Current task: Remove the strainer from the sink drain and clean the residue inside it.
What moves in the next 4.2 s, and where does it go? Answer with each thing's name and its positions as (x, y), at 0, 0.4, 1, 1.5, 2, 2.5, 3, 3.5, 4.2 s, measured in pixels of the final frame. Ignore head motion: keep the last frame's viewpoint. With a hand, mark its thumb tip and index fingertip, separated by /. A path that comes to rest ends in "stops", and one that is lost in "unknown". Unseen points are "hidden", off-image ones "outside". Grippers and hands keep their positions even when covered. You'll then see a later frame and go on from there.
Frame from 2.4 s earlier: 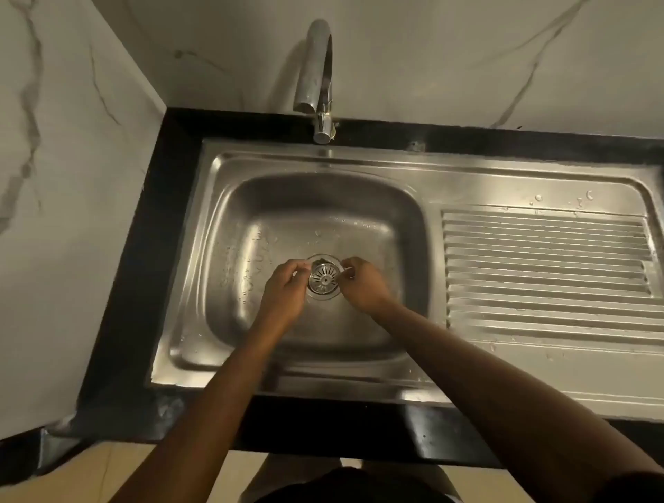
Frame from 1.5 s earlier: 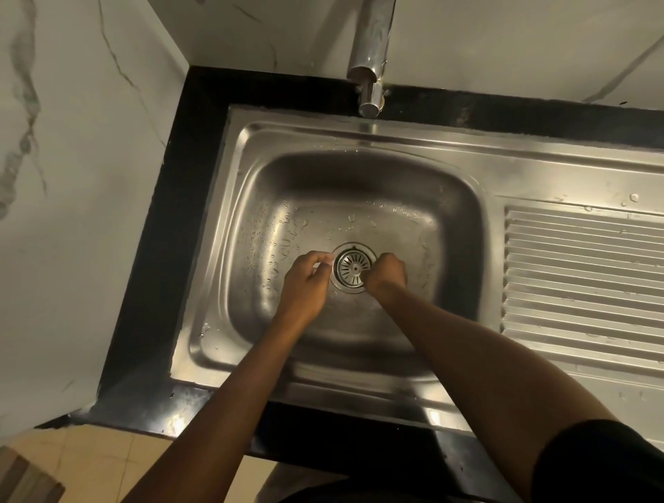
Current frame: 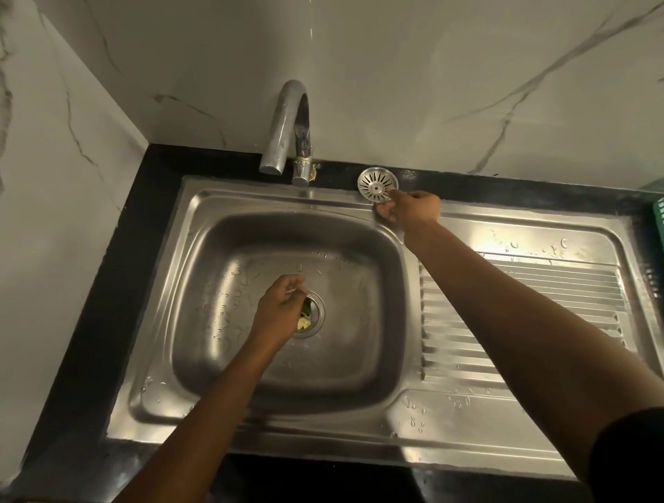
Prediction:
green and yellow food scraps: (305, 316) (305, 316) (305, 316) (312, 307) (310, 308) (307, 309) (304, 310) (292, 316) (230, 407)
left hand: (300, 286)/(304, 277) (277, 294)/(283, 283) (268, 309)/(275, 303) (268, 308)/(275, 302) (262, 313)/(271, 307) (258, 318)/(266, 312) (257, 322)/(264, 315) (267, 320)/(275, 305) (219, 420)/(217, 402)
right hand: (388, 195)/(391, 201) (331, 266)/(326, 270) (296, 332)/(293, 311) (302, 335)/(294, 320) (307, 332)/(300, 316) (307, 328)/(300, 323) (305, 312)/(303, 305) (298, 319)/(293, 307) (226, 419)/(221, 400)

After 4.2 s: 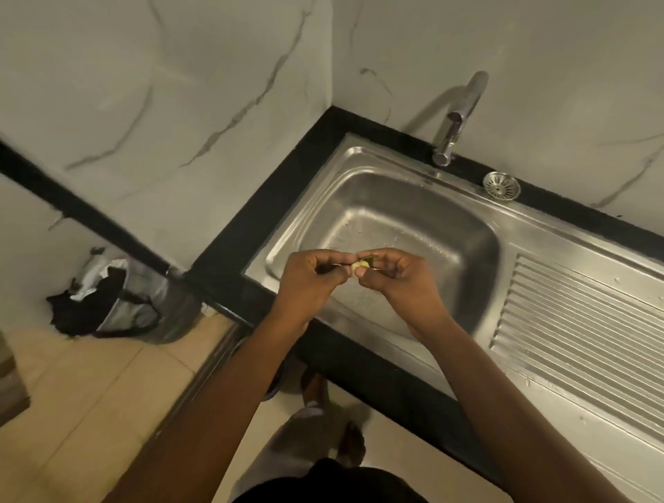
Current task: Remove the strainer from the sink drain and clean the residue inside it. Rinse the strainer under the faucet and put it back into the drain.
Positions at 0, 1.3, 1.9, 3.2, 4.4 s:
green and yellow food scraps: (361, 265) (220, 362) (195, 388) hidden hidden
left hand: (349, 272)/(355, 257) (189, 389)/(202, 361) (177, 360)/(186, 349) (419, 234)/(426, 224) (492, 187)/(491, 173)
right hand: (357, 270)/(357, 258) (221, 359)/(222, 352) (207, 356)/(202, 350) (446, 253)/(442, 248) (515, 197)/(522, 189)

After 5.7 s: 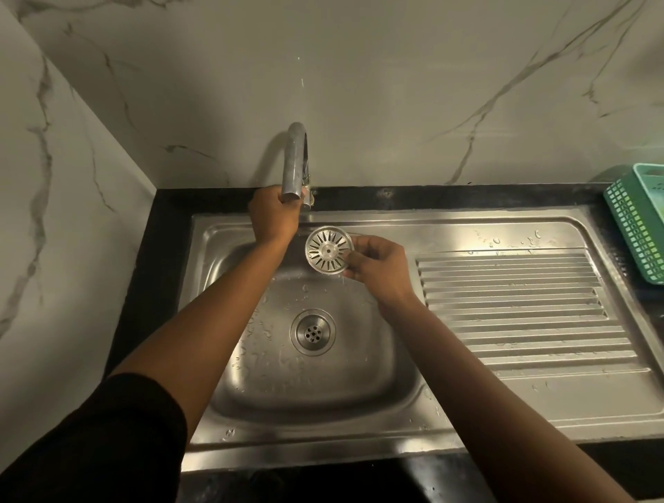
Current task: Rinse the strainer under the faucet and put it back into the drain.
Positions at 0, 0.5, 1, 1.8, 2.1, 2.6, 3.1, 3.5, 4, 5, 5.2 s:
round metal sink strainer: (329, 250) (319, 249) (294, 261) (317, 239) (308, 253) (280, 245) (305, 251) (278, 246) (320, 272) (310, 302) (309, 305)
left hand: (305, 189)/(296, 204) (289, 201)/(292, 212) (284, 260)/(281, 258) (297, 238)/(307, 241) (293, 238)/(299, 231) (273, 255)/(271, 242) (283, 243)/(290, 243) (250, 240)/(252, 241) (284, 200)/(288, 198) (303, 310)/(303, 300) (299, 310)/(300, 302)
right hand: (348, 255)/(345, 246) (339, 253)/(338, 243) (321, 256)/(311, 256) (342, 224)/(335, 213) (332, 254)/(325, 246) (305, 223)/(298, 220) (329, 253)/(326, 243) (309, 229)/(298, 233) (343, 266)/(340, 264) (333, 297)/(332, 299) (329, 293)/(331, 299)

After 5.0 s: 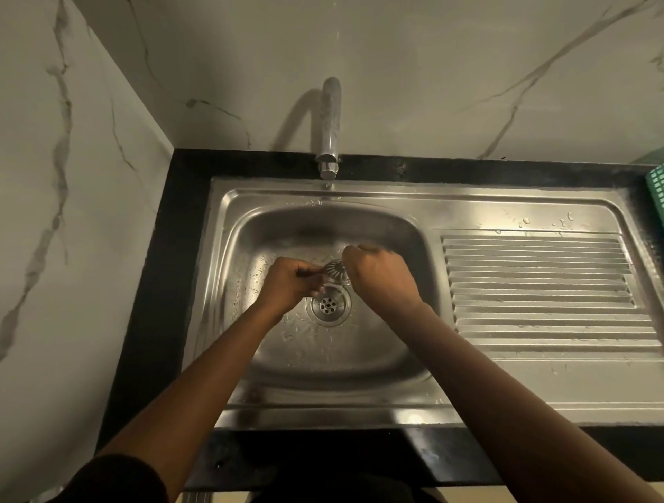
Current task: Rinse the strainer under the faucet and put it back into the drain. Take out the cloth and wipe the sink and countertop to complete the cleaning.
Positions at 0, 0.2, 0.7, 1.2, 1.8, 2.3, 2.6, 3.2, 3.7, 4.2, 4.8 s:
round metal sink strainer: (335, 273) (332, 276) (330, 298) (329, 305) (328, 304) (334, 306) stops
left hand: (325, 281)/(325, 271) (320, 280)/(321, 273) (313, 296)/(313, 292) (310, 309)/(315, 301) (310, 299)/(314, 296) (334, 280)/(337, 279) (361, 285)/(365, 277) (546, 359)/(557, 363) outside outside outside
right hand: (358, 269)/(358, 271) (352, 265)/(355, 272) (349, 294)/(345, 295) (346, 306)/(342, 299) (350, 297)/(343, 294) (362, 295)/(356, 288) (383, 300)/(382, 288) (597, 380)/(586, 368) outside outside outside

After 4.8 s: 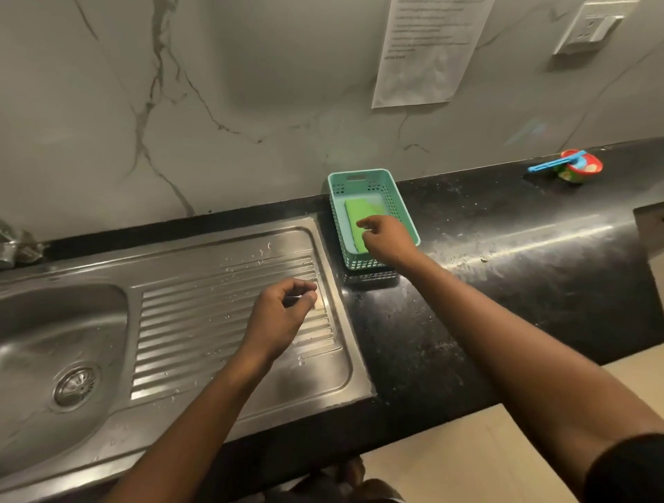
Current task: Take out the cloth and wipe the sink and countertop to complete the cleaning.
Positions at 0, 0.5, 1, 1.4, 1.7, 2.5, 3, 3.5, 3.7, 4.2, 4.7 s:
green cleaning cloth: (365, 220) (368, 217) (367, 211) (314, 225) (280, 227) (329, 292) (338, 360) (310, 275) (321, 304) (196, 342) (297, 311)
left hand: (313, 292)/(316, 286) (306, 297)/(309, 291) (295, 304)/(299, 297) (283, 313)/(287, 304) (268, 330)/(272, 323) (253, 333)/(259, 328) (251, 329)/(258, 323) (235, 328)/(241, 321) (222, 332)/(229, 326) (170, 331)/(175, 326) (157, 351)/(162, 345)
right hand: (369, 236)/(359, 221) (358, 243)/(354, 242) (372, 206)/(371, 205) (308, 217)/(300, 202) (289, 232)/(285, 223) (315, 310)/(313, 282) (325, 382)/(319, 351) (323, 299)/(311, 277) (307, 324)/(305, 298) (178, 371)/(171, 343) (299, 333)/(290, 314)

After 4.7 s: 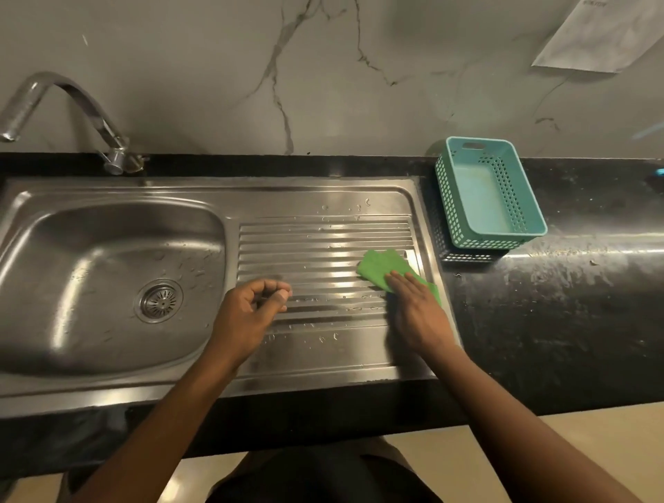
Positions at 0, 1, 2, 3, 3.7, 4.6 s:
green cleaning cloth: (394, 276) (402, 296) (316, 324) (238, 364) (369, 356) (408, 340)
left hand: (283, 292)/(289, 286) (282, 305)/(291, 300) (251, 300)/(258, 298) (241, 300)/(250, 296) (256, 304)/(264, 300) (260, 297)/(268, 293)
right hand: (399, 299)/(390, 278) (407, 317)/(399, 295) (320, 346)/(314, 314) (222, 390)/(207, 361) (368, 377)/(366, 367) (430, 360)/(426, 340)

